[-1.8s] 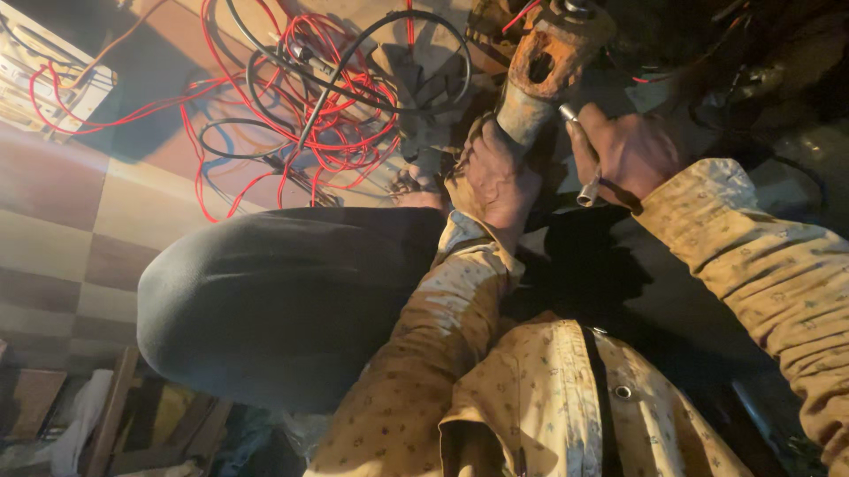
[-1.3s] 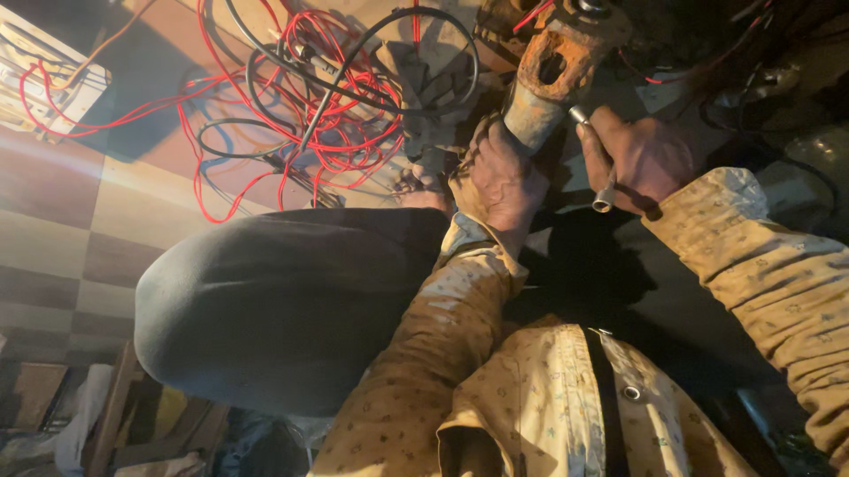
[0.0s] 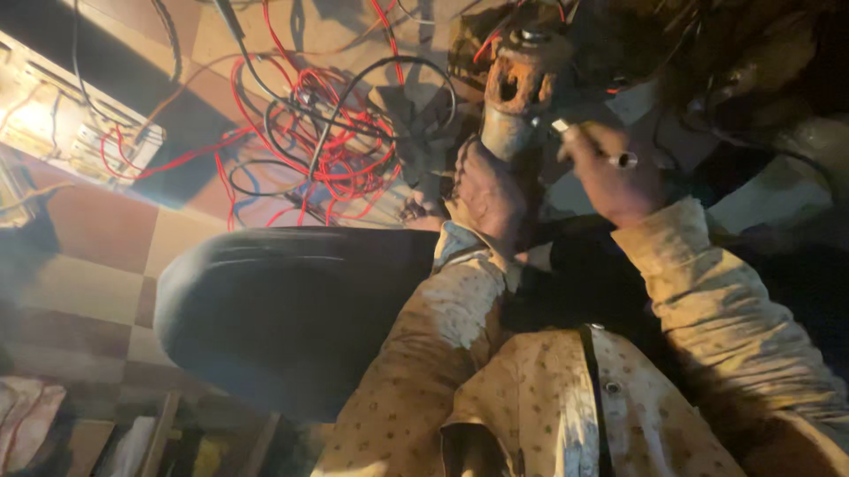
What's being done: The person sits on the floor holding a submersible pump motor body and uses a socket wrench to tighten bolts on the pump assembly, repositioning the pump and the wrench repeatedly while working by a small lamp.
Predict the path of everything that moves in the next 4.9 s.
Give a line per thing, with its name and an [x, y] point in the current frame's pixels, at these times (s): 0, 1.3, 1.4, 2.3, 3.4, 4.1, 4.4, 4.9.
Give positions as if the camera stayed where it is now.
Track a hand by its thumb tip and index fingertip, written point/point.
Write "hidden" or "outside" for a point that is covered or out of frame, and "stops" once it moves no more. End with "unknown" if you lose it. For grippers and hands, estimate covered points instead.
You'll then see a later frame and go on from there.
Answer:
rusty cylindrical submersible pump: [504, 133] [508, 154] [507, 155] [504, 154] stops
Y-shaped metal socket wrench: [594, 146] [554, 184] [554, 184] [554, 184] [554, 184] [554, 184] [554, 184] [577, 182]
hammer: hidden [615, 100] [577, 138] [549, 163] [552, 138] [599, 133] [581, 141] [581, 141]
left hand: [508, 153]/[476, 137] [535, 176]/[478, 157] [532, 178]/[477, 162] [505, 182]/[470, 157] [523, 177]/[474, 163] [515, 182]/[475, 159] [533, 176]/[474, 164] [527, 176]/[468, 160]
right hand: [570, 137]/[572, 159] [608, 124]/[597, 132] [581, 160]/[584, 150] [553, 183]/[559, 177] [558, 171]/[555, 153] [598, 162]/[616, 147] [582, 180]/[597, 152] [565, 183]/[579, 180]

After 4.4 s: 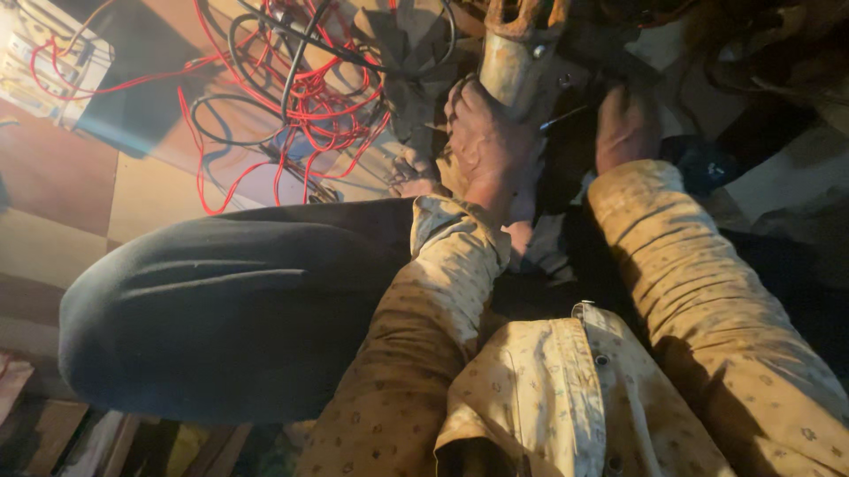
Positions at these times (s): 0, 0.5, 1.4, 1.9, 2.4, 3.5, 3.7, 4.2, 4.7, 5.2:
rusty cylindrical submersible pump: [511, 69] [513, 68] [522, 64] [523, 69] [521, 70] [528, 70] [530, 70] [505, 45] [498, 57] [498, 57]
Y-shaped metal socket wrench: [570, 114] [600, 110] [534, 81] [528, 55] [532, 10] outside outside [554, 23] [571, 23] outside
left hand: [545, 98]/[473, 81] [538, 97]/[466, 76] [517, 97]/[455, 67] [521, 78]/[456, 54] [518, 62]/[458, 29] [510, 56]/[453, 23] [511, 60]/[454, 26] [549, 67]/outside outside outside
right hand: [602, 121]/[623, 82] [583, 118]/[600, 113] [532, 75]/[545, 66] [530, 51]/[530, 33] [526, 12]/[529, 1] outside outside [531, 27]/[542, 15] [544, 46]/[557, 34] [530, 46]/[545, 34]

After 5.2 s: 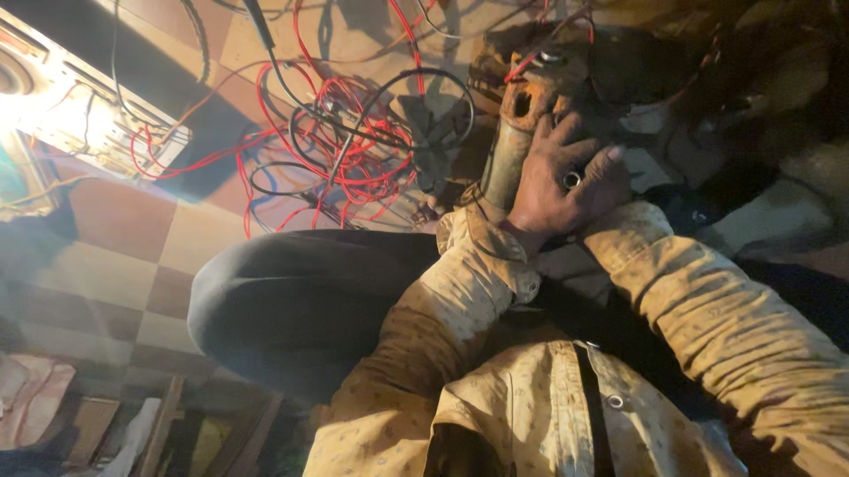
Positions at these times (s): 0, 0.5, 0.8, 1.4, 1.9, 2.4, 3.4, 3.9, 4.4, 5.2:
Y-shaped metal socket wrench: [570, 174] [570, 172] [573, 167] [579, 166] [556, 212] [548, 220] [549, 201] [548, 197] [552, 195] [552, 190]
left hand: [616, 158]/[602, 164] [615, 154]/[603, 156] [625, 152]/[608, 167] [606, 184]/[582, 135] [434, 190]/[463, 172] [437, 189]/[467, 174] [579, 186]/[548, 151] [585, 167]/[553, 148] [591, 163]/[557, 141] [593, 167]/[550, 140]
right hand: [538, 169]/[549, 162] [538, 168]/[550, 161] [528, 164]/[542, 157] [530, 171]/[546, 165] [542, 201]/[555, 201] [537, 203]/[557, 210] [545, 180]/[557, 167] [547, 182]/[561, 165] [545, 177]/[563, 159] [547, 174]/[564, 155]

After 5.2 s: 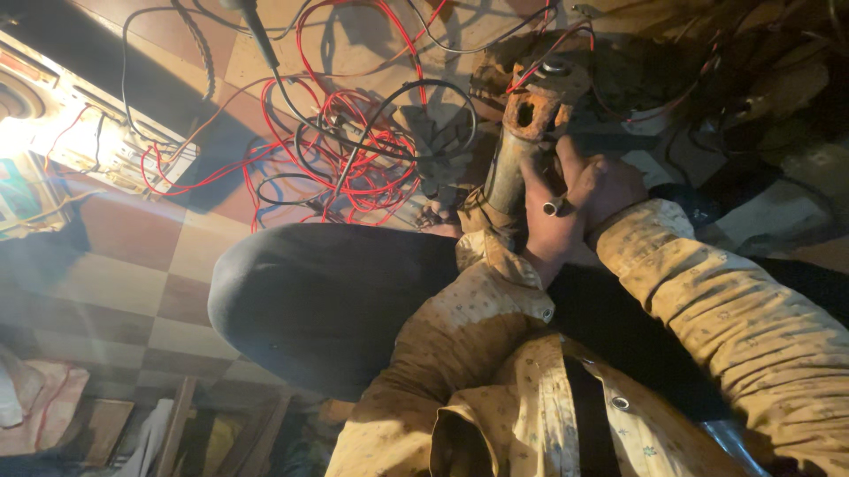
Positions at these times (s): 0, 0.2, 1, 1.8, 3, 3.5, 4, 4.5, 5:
Y-shaped metal socket wrench: [557, 195] [558, 192] [565, 186] [593, 197] [561, 183] [596, 189] [557, 226] [554, 227] [561, 225]
left hand: [597, 173]/[553, 146] [600, 169]/[547, 143] [528, 234]/[507, 212] [543, 214]/[542, 194] [537, 213]/[510, 188] [542, 209]/[508, 186] [540, 214]/[506, 191] [547, 229]/[511, 187] [526, 219]/[537, 194]
right hand: [552, 180]/[568, 160] [551, 183]/[567, 161] [564, 184]/[578, 180] [570, 194]/[574, 189] [545, 185]/[559, 183] [561, 188]/[577, 176] [541, 219]/[556, 225] [554, 203]/[558, 195] [557, 205]/[551, 182]

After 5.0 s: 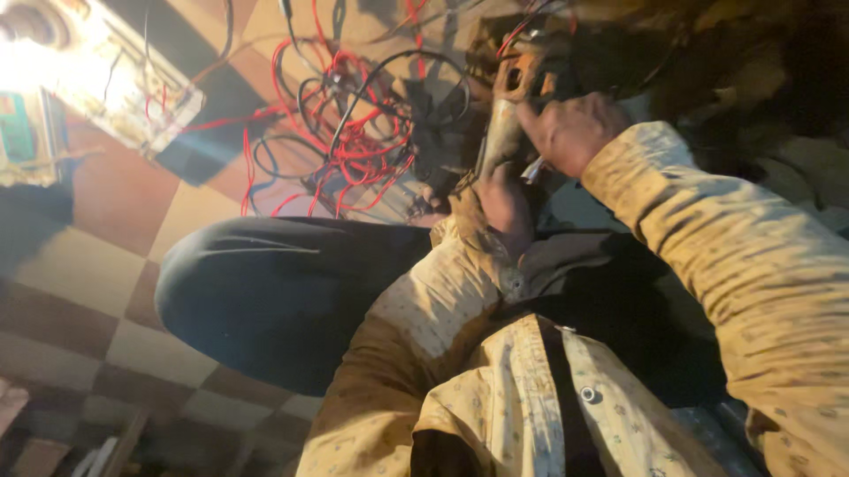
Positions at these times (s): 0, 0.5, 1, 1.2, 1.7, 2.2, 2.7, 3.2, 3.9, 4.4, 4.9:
rusty cylindrical submersible pump: [504, 130] [507, 110] [505, 110] [502, 118] [503, 118] [507, 111] [505, 109] [508, 110] [504, 118] stops
left hand: [507, 150]/[518, 134] [521, 84]/[557, 94] [540, 75]/[541, 84] [535, 95]/[537, 118] [538, 91]/[541, 128] [547, 81]/[543, 124] [552, 77]/[544, 112] [556, 77]/[551, 121] [495, 134]/[527, 113] [537, 95]/[560, 89] [558, 104]/[569, 104]
right hand: [537, 132]/[531, 111] [534, 140]/[540, 128] [535, 141]/[543, 135] [532, 141]/[542, 137] [527, 149]/[538, 147] [531, 151]/[545, 152] [528, 145]/[533, 141] [526, 145]/[531, 135] [536, 125]/[543, 110] [556, 135]/[561, 121] [568, 146]/[579, 148]

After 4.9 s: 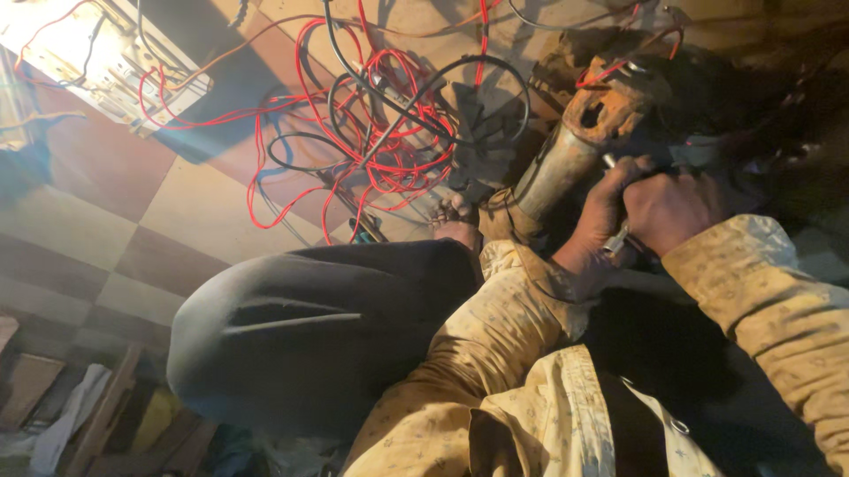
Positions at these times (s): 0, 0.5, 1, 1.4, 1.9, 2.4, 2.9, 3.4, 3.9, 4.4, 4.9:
Y-shaped metal socket wrench: [620, 212] [626, 210] [630, 203] [614, 193] [608, 210] [656, 199] [642, 194] [606, 192] stops
left hand: [635, 164]/[648, 165] [639, 166]/[648, 170] [646, 154]/[665, 160] [638, 139]/[665, 149] [537, 181]/[520, 171] [539, 174]/[525, 174] [536, 174]/[525, 168] [537, 177]/[528, 170] stops
right hand: [632, 207]/[643, 210] [640, 200]/[650, 209] [638, 213]/[652, 209] [618, 192]/[634, 191] [604, 202]/[628, 205] [644, 186]/[660, 188] [618, 184]/[635, 181] [596, 186]/[616, 181] [602, 184]/[623, 173] [607, 186]/[618, 180] [612, 190]/[619, 183]

